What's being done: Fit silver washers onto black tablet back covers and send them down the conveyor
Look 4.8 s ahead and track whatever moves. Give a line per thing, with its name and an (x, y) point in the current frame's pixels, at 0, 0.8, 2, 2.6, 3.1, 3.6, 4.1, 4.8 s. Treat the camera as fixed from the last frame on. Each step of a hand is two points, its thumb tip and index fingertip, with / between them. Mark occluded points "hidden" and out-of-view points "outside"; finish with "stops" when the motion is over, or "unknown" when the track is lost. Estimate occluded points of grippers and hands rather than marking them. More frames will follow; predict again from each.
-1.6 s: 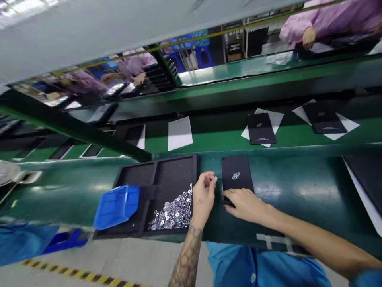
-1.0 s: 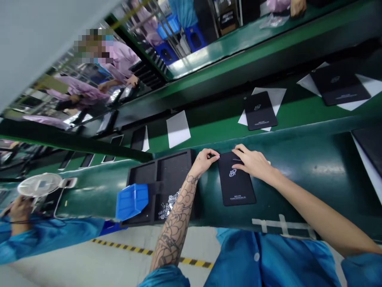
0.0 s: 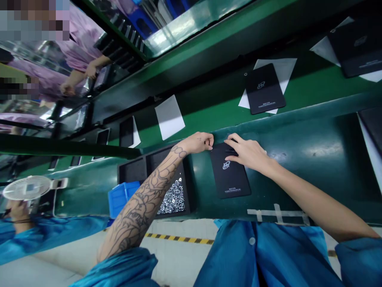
black and cream pressing tool: hidden hidden hidden hidden (195, 133) (197, 142) (204, 145) (205, 143)
left hand: (212, 149)/(211, 148) (212, 149)/(209, 147) (213, 150)/(208, 147) (216, 146)/(211, 140) (171, 187)/(169, 181) (173, 189)/(174, 182) (178, 176)/(182, 174) (167, 179)/(170, 181)
right hand: (228, 158)/(226, 142) (227, 158)/(226, 143) (228, 157)/(227, 142) (225, 154)/(227, 145) (178, 134)/(205, 145) (182, 142)/(205, 150) (188, 145)/(209, 151) (189, 145)/(210, 150)

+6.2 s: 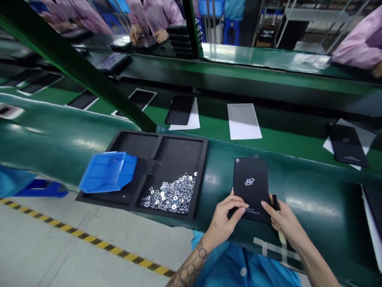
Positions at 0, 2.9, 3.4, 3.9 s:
black tablet back cover: (251, 189) hidden (272, 128) (272, 128)
black tablet back cover: (180, 110) (257, 202) (257, 207) (260, 205)
black and cream pressing tool: (278, 214) hidden (263, 174) (264, 174)
left hand: (244, 207)/(249, 207) (246, 178)/(247, 178) (240, 173)/(241, 172) (241, 174)/(242, 172)

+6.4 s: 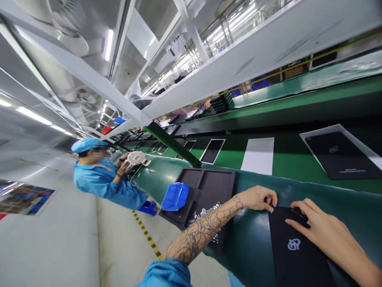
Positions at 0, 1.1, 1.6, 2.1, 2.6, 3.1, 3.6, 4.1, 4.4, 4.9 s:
black tablet back cover: (296, 250) (298, 252) (298, 253) (297, 251) (297, 253) (295, 250) (295, 250) (296, 252) (297, 251) (299, 260)
black and cream pressing tool: hidden (300, 214) (300, 214) (300, 215) (299, 216) (298, 214) (298, 215) (298, 216) (298, 214) (287, 193)
left hand: (271, 213)/(272, 207) (274, 213)/(269, 210) (271, 212)/(272, 200) (274, 214)/(271, 209) (274, 214)/(270, 210) (275, 214)/(271, 210) (273, 213)/(272, 201) (273, 213)/(271, 200) (273, 213)/(263, 199) (273, 210)/(266, 204)

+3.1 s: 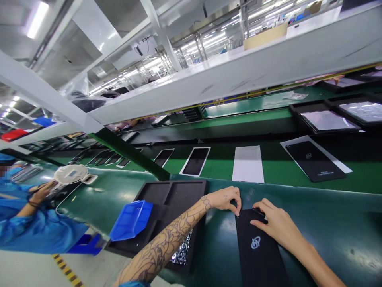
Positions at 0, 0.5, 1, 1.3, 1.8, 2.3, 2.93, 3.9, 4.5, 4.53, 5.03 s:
black tablet back cover: (258, 247) (258, 247) (259, 249) (259, 248) (260, 255) (255, 252) stops
black and cream pressing tool: (260, 213) (259, 214) (260, 215) (259, 213) (248, 196) (238, 203) (241, 213) hidden (236, 206) (238, 203) outside
silver washer: hidden hidden hidden hidden hidden hidden hidden (182, 224) (207, 229) (216, 234) outside
left hand: (242, 217)/(239, 214) (240, 217)/(239, 205) (240, 216)/(239, 204) (241, 217)/(233, 204) (240, 213)/(234, 209) (174, 225)/(174, 218) (185, 240)/(184, 227) (179, 227)/(182, 227) (203, 236)/(204, 238) (211, 241)/(212, 244) outside
right hand: (256, 221)/(254, 213) (256, 221)/(254, 214) (256, 217)/(254, 213) (256, 214)/(254, 212) (235, 188)/(249, 206) (225, 197)/(239, 215) (227, 208)/(241, 218) unknown

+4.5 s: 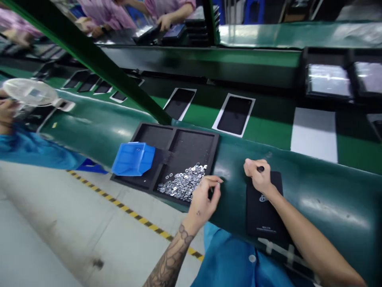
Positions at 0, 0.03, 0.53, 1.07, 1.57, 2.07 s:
black tablet back cover: (264, 204) (264, 204) (260, 204) (353, 143) (344, 139) (344, 139)
black tablet back cover: (235, 114) (235, 114) (235, 114) (235, 114) (235, 114) (264, 114)
black and cream pressing tool: (260, 169) (264, 167) (311, 247) outside (296, 130) (268, 117)
silver washer: (221, 181) (230, 187) (268, 233) (244, 193) (244, 203) (241, 204)
left hand: (217, 186)/(218, 188) (225, 191)/(226, 194) (258, 226)/(263, 234) (241, 200)/(244, 205) (239, 203)/(241, 204) (239, 202)/(239, 205)
right hand: (250, 160)/(258, 177) (256, 158)/(262, 176) (300, 217)/(289, 207) outside/(372, 149) (287, 129)/(285, 136) (268, 119)/(270, 122)

